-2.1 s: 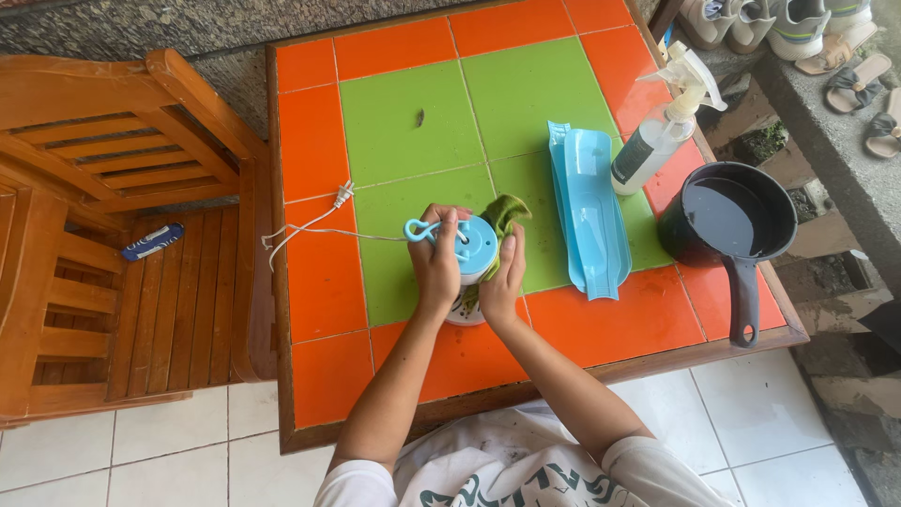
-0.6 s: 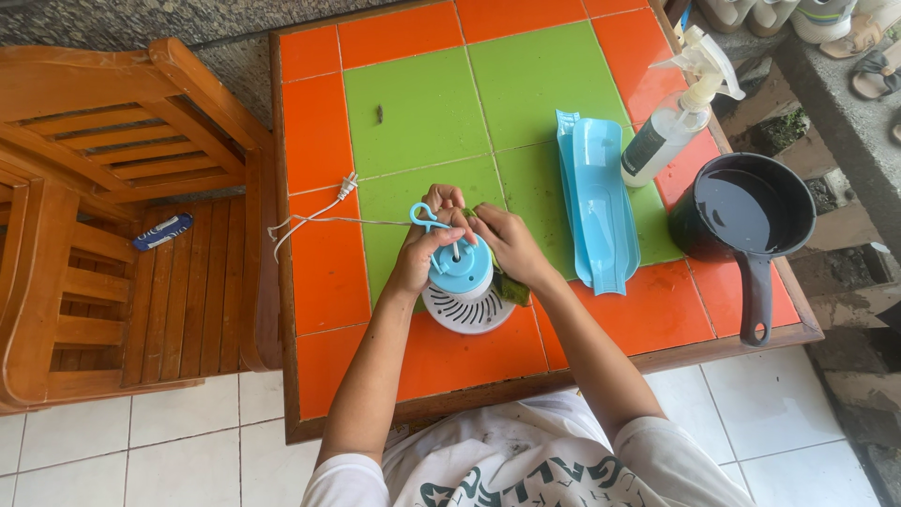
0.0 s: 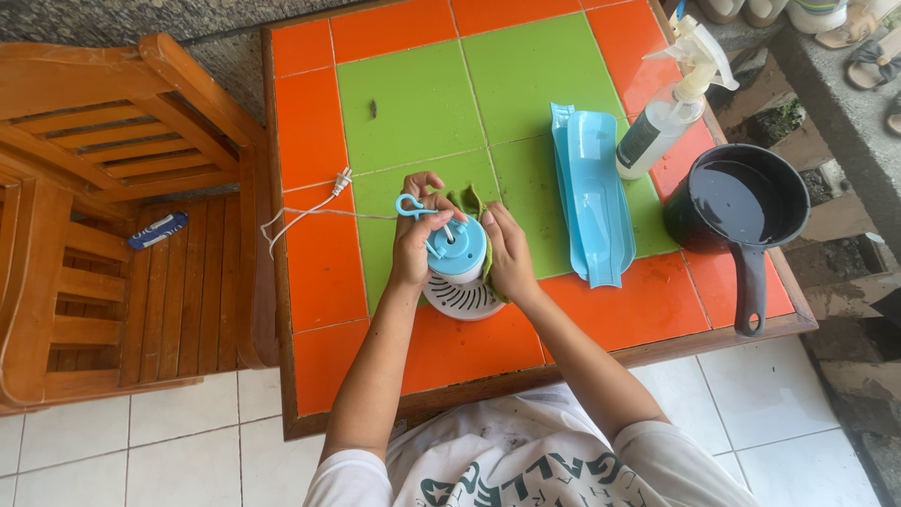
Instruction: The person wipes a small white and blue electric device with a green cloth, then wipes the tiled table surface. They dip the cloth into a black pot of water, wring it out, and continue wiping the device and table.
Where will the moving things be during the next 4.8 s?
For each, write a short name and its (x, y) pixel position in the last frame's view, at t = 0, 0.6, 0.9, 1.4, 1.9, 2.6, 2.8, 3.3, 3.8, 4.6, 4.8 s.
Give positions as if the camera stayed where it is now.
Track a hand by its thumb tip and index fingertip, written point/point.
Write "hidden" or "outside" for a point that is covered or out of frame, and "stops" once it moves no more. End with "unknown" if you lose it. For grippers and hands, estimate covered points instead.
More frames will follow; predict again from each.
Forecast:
white and blue electric fan body: (460, 263) (473, 254) (472, 258) (475, 256) (467, 247) (471, 254) (468, 244) (464, 235) (467, 223) (469, 211) (470, 215)
green cloth: (479, 225) (474, 205) (475, 225) (497, 226) (469, 245) (537, 264) (510, 236) (497, 271) (483, 245) (478, 224) (485, 239)
left hand: (442, 215)/(438, 187) (451, 205)/(456, 207) (449, 202)/(454, 209) (451, 205)/(459, 214) (439, 197)/(456, 199) (500, 228)/(481, 210) (497, 199)/(481, 188) (483, 169)/(463, 187) (474, 147)/(472, 164) (462, 147)/(479, 159) (461, 144)/(478, 157)
right hand: (487, 216)/(478, 224) (504, 217)/(485, 197) (505, 245)/(483, 220) (524, 231)/(500, 212) (493, 274)/(473, 239) (561, 234)/(550, 214) (526, 249)/(515, 221) (506, 260)/(500, 230) (488, 265)/(484, 234) (471, 243)/(454, 238) (482, 257)/(468, 248)

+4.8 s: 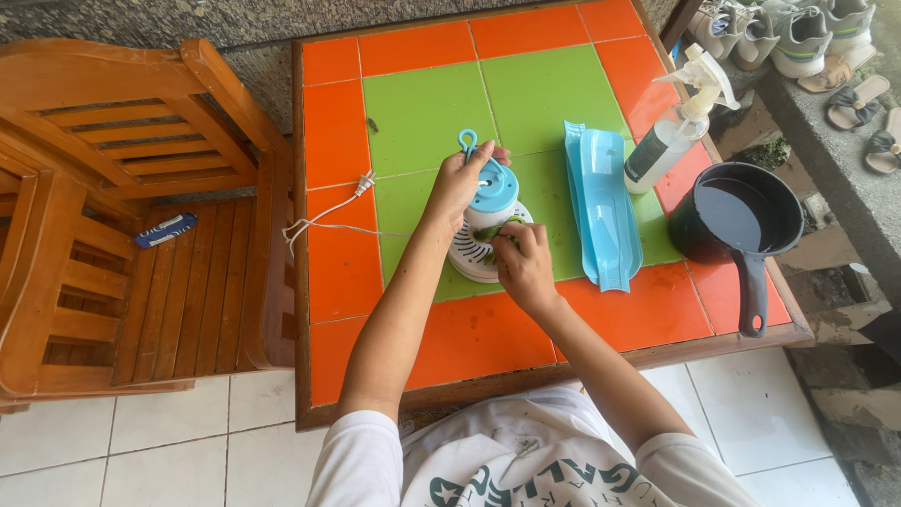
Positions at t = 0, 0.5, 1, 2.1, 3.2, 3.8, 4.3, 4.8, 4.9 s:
white and blue electric fan body: (490, 213) (487, 214) (489, 219) (485, 218) (476, 226) stops
green cloth: (505, 232) (495, 215) (530, 252) (506, 243) (505, 237) (501, 266) (513, 257) (502, 251) (500, 256)
left hand: (488, 142)/(502, 156) (493, 146)/(507, 160) (490, 145)/(503, 162) (489, 143)/(500, 162) (440, 165)/(458, 142) (483, 220)/(458, 181) (477, 219)/(459, 182) stops
right hand: (501, 250)/(490, 240) (506, 219)/(499, 211) (532, 227)/(527, 212) (501, 237)/(497, 226) (501, 233)/(498, 226) (499, 243)/(492, 233) (509, 230)/(501, 219) (504, 260)/(492, 243) (509, 271)/(493, 252)

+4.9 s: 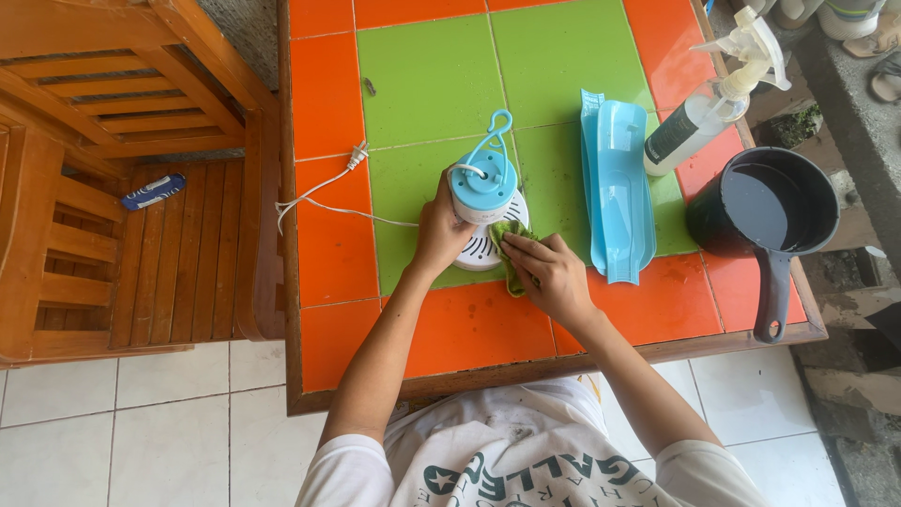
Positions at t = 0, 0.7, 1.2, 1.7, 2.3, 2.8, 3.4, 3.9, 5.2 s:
green cloth: (510, 248) (524, 231) (525, 218) (520, 230) (514, 243) (516, 206) (517, 218) (497, 247) (501, 243)
left hand: (484, 209)/(464, 165) (481, 213)/(466, 164) (483, 217)/(476, 160) (484, 219)/(477, 166) (478, 219)/(468, 159) (479, 220)/(468, 160) (477, 225)/(450, 204) (474, 212)/(466, 197) (470, 213)/(467, 203)
right hand: (519, 264)/(503, 244) (520, 200)/(512, 189) (529, 198)/(525, 182) (505, 202)/(502, 197) (520, 255)/(502, 234) (512, 197)/(506, 190) (516, 204)/(518, 188) (504, 241)/(493, 221) (505, 245)/(499, 231)

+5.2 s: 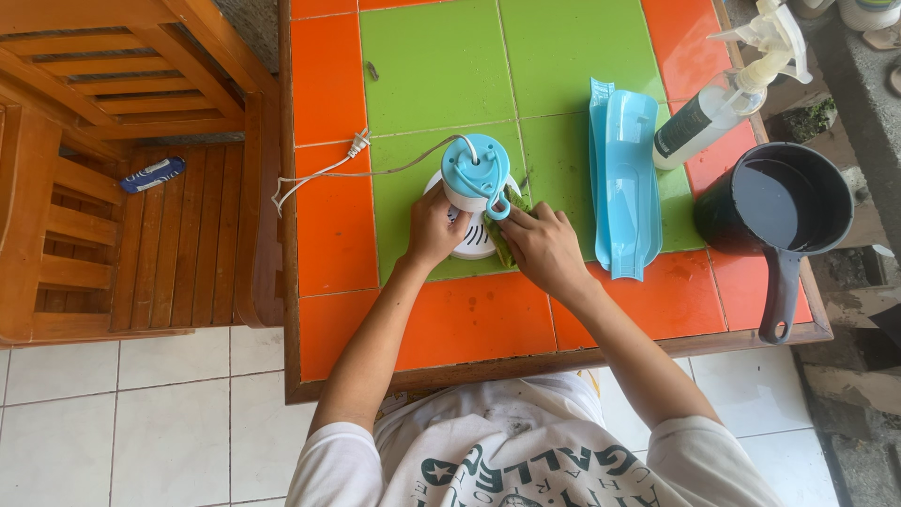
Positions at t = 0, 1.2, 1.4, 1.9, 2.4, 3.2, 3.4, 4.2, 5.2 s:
green cloth: (503, 234) (498, 237) (504, 238) (514, 227) (527, 218) (514, 223) (512, 225) (505, 230) (499, 233)
left hand: (472, 202)/(469, 192) (473, 199)/(469, 189) (473, 198)/(469, 189) (471, 205)/(468, 190) (462, 203)/(455, 185) (461, 201)/(454, 193) (462, 202)/(454, 195) (464, 208)/(455, 206) (465, 207)/(457, 203)
right hand: (507, 236)/(501, 222) (506, 240)/(492, 210) (506, 224)/(507, 224) (508, 182)/(513, 184) (529, 206)/(535, 192) (479, 214)/(480, 206) (489, 208)/(489, 205) (496, 189)/(494, 179) (497, 203)/(496, 201)

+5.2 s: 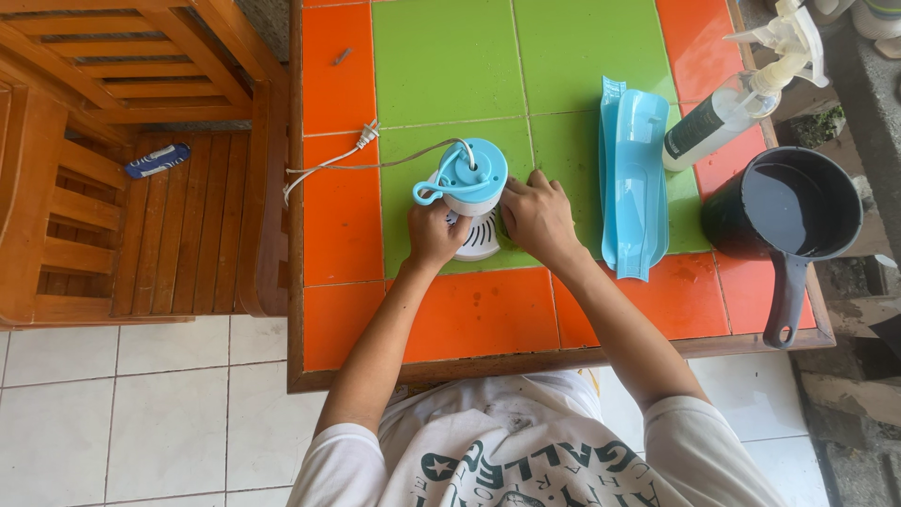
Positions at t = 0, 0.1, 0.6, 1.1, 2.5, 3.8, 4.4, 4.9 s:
green cloth: (507, 231) (507, 232) (523, 272) (538, 175) (499, 235) (532, 216) (541, 208) (511, 250)
right hand: (506, 201)/(504, 199) (507, 214)/(498, 206) (525, 253)/(504, 245) (569, 154)/(564, 136) (491, 232)/(486, 208) (522, 203)/(522, 183) (533, 211)/(537, 190) (495, 232)/(496, 213)

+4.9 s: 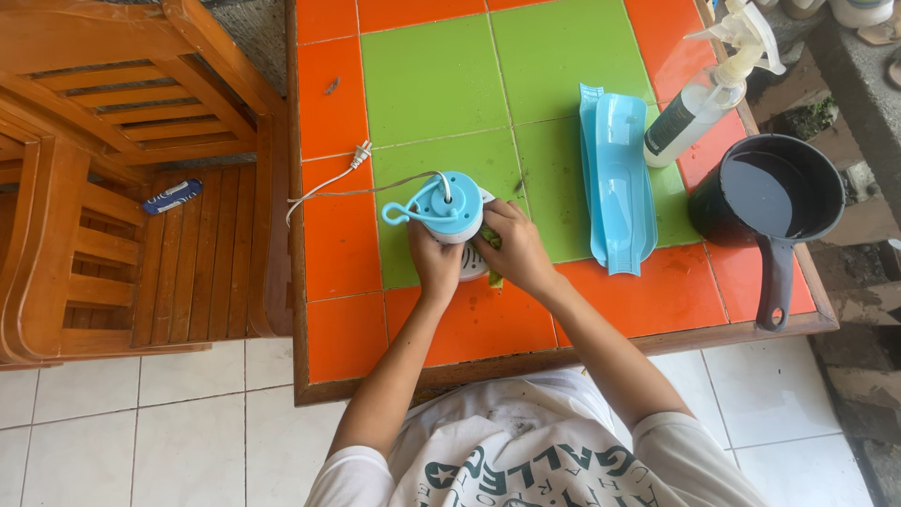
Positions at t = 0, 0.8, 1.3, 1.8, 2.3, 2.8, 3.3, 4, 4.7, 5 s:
green cloth: (491, 256) (477, 194) (469, 162) (489, 190) (506, 215) (522, 240) (515, 221) (490, 238) (501, 248) (494, 252)
left hand: (466, 220)/(441, 202) (460, 217)/(446, 201) (461, 218)/(445, 197) (457, 221)/(445, 204) (456, 223)/(445, 203) (457, 221)/(447, 203) (438, 228)/(435, 171) (469, 216)/(433, 167) (477, 222)/(443, 173) (482, 219)/(435, 174)
right hand: (475, 240)/(475, 222) (473, 216)/(459, 190) (467, 183)/(466, 157) (498, 177)/(475, 164) (467, 211)/(456, 197) (524, 229)/(514, 219) (533, 192)/(516, 172) (480, 243)/(487, 237) (472, 228)/(466, 204) (482, 231)/(473, 218)

